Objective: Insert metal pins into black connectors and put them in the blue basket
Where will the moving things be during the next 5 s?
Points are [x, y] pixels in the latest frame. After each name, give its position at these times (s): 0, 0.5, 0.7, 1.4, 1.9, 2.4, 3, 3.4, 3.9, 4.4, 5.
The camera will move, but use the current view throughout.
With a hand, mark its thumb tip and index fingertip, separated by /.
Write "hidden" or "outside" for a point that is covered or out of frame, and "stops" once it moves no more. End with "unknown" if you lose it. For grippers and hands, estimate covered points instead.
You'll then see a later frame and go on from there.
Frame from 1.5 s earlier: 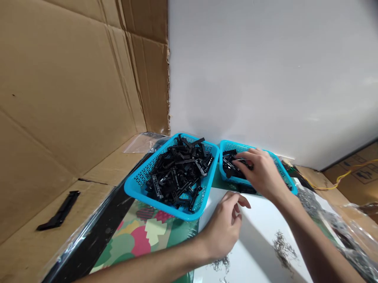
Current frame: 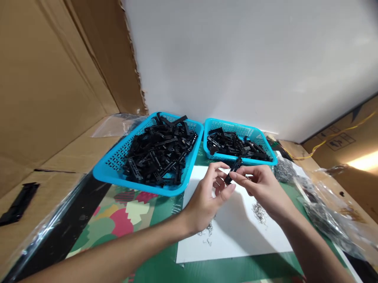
black plastic connector: [233, 171] [235, 173] [235, 178] [231, 171] [231, 173] [231, 173] [238, 183] [231, 175] [235, 181] [238, 180] [238, 183]
thin metal rod tool: hidden hidden hidden [219, 206] [226, 213] [241, 206] [251, 198] [257, 193] [265, 200] [274, 209] [273, 209]
left hand: [233, 183]/[229, 171] [233, 177]/[229, 172] [230, 172]/[229, 173] [234, 174]/[233, 176] [236, 182]/[236, 182] [237, 182]/[236, 182] [241, 187]/[238, 196] [236, 180]/[232, 189] [239, 188]/[237, 175] [246, 194]/[243, 180] [244, 194]/[244, 181]
right hand: [228, 173]/[232, 186] [262, 193]/[262, 199] [256, 193]/[254, 197] [223, 210]/[217, 212] [231, 217]/[229, 217] [235, 209]/[235, 212] [239, 192]/[238, 191] [236, 184]/[235, 186] [249, 177]/[249, 183] [245, 193]/[244, 194] [242, 195]/[241, 200]

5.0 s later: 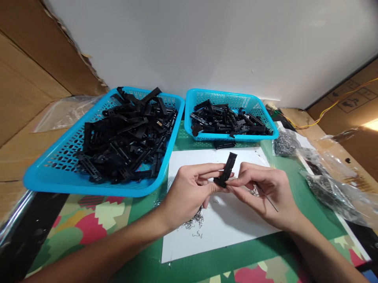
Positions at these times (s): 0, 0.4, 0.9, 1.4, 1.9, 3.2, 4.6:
black plastic connector: [227, 171] [230, 172] [229, 173] [225, 173] [221, 177] [225, 164] [233, 173]
thin metal rod tool: [270, 201] [269, 195] [255, 182] [244, 172] [234, 163] hidden hidden
left hand: [234, 184]/[234, 167] [233, 186]/[240, 181] [227, 180]/[224, 174] [223, 180]/[223, 174] [223, 182]/[225, 178] [224, 163]/[221, 164] [230, 182]/[239, 187]
right hand: [232, 186]/[230, 193] [233, 185]/[230, 184] [235, 175]/[227, 167] [244, 163]/[230, 158] [228, 166]/[228, 170] [269, 206]/[269, 208] [232, 180]/[234, 190]

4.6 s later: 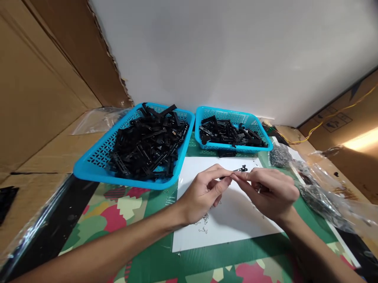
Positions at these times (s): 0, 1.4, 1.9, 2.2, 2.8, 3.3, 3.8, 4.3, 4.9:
black plastic connector: [236, 172] [224, 164] [227, 182] stops
thin metal rod tool: hidden hidden [242, 177] [241, 177] [242, 188] [241, 184] [239, 181] [238, 178] [239, 171]
left hand: [234, 179]/[240, 185] [224, 174]/[233, 172] [233, 190]/[235, 183] [234, 190]/[236, 188] [232, 186]/[234, 191] [232, 183]/[234, 189] [233, 183]/[233, 188] [234, 183]/[230, 192] [233, 185]/[235, 187]
right hand: [235, 178]/[236, 185] [243, 170]/[246, 177] [238, 175]/[238, 182] [237, 176]/[236, 180] [236, 177]/[237, 183] [238, 178]/[236, 181] [238, 175]/[237, 179] [238, 179]/[238, 181] [244, 173]/[240, 175]

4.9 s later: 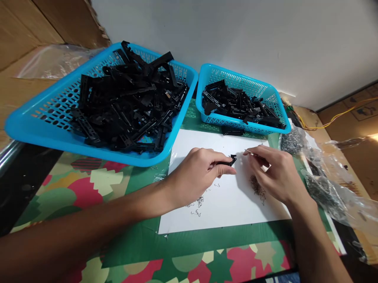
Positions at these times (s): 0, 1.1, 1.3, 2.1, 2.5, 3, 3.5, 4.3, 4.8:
black plastic connector: [226, 162] [226, 160] [225, 146] [236, 81] hidden hidden hidden hidden hidden
black plastic connector: hidden hidden hidden hidden [137, 94] [222, 119] [223, 150] [216, 140] [223, 139]
thin metal rod tool: [242, 153] [245, 151] [266, 140] hidden hidden hidden hidden hidden hidden
left hand: [235, 169]/[236, 172] [234, 165]/[234, 167] [236, 155]/[233, 145] [210, 134]/[215, 149] [206, 144]/[209, 158] [201, 130]/[209, 121] [228, 144]/[232, 155] [224, 148]/[224, 158] [230, 152]/[226, 168]
right hand: [248, 157]/[242, 157] [241, 147]/[246, 152] [260, 145]/[253, 142] [223, 78]/[216, 80] [147, 99]/[135, 90] [203, 117]/[210, 118] [226, 171]/[222, 159] [230, 171]/[227, 176] [234, 156]/[230, 159]

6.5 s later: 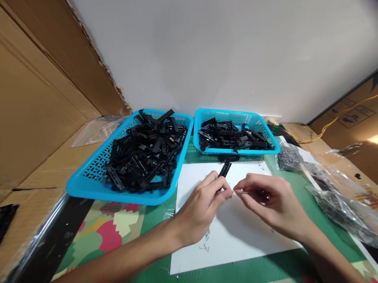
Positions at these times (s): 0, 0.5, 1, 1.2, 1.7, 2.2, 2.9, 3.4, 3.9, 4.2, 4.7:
black plastic connector: [223, 173] [233, 182] [234, 186] [234, 186] [239, 186] [229, 184] [228, 191] [225, 187] [231, 174] [232, 170] [235, 174]
thin metal rod tool: hidden [250, 220] [250, 221] [248, 217] [258, 203] [250, 190] [241, 175] [236, 178] hidden hidden hidden
left hand: [231, 187]/[230, 201] [231, 196]/[233, 171] [230, 197]/[231, 182] [224, 197]/[230, 184] [234, 199]/[235, 193] [229, 189]/[228, 186] [230, 196]/[227, 198] [230, 192]/[230, 194] [231, 181]/[223, 180] [232, 184]/[225, 179] [232, 186]/[241, 193]
right hand: [240, 192]/[238, 198] [240, 197]/[241, 212] [240, 202]/[240, 216] [238, 200]/[235, 212] [250, 190]/[239, 197] [245, 190]/[231, 186] [233, 181]/[232, 185] [233, 182]/[229, 190] [287, 191]/[277, 192] [279, 221]/[278, 221] [273, 223]/[276, 230]

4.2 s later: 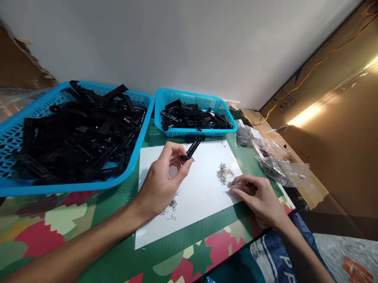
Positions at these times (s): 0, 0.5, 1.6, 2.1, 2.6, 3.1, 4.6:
black plastic connector: [192, 149] [196, 153] [182, 153] [185, 155] [190, 166] [190, 167] [193, 168]
thin metal rod tool: hidden hidden hidden hidden [209, 160] [207, 163] [211, 151]
left hand: [192, 161]/[185, 158] [193, 163]/[201, 169] [184, 158]/[184, 175] [185, 161]/[190, 175] [196, 167]/[200, 163] [197, 169]/[204, 165] [200, 171]/[203, 174]
right hand: [233, 187]/[233, 188] [227, 189]/[230, 194] [187, 161]/[189, 167] [187, 165]/[190, 168] [205, 162]/[206, 167] [204, 164]/[200, 167] [203, 156]/[206, 159]

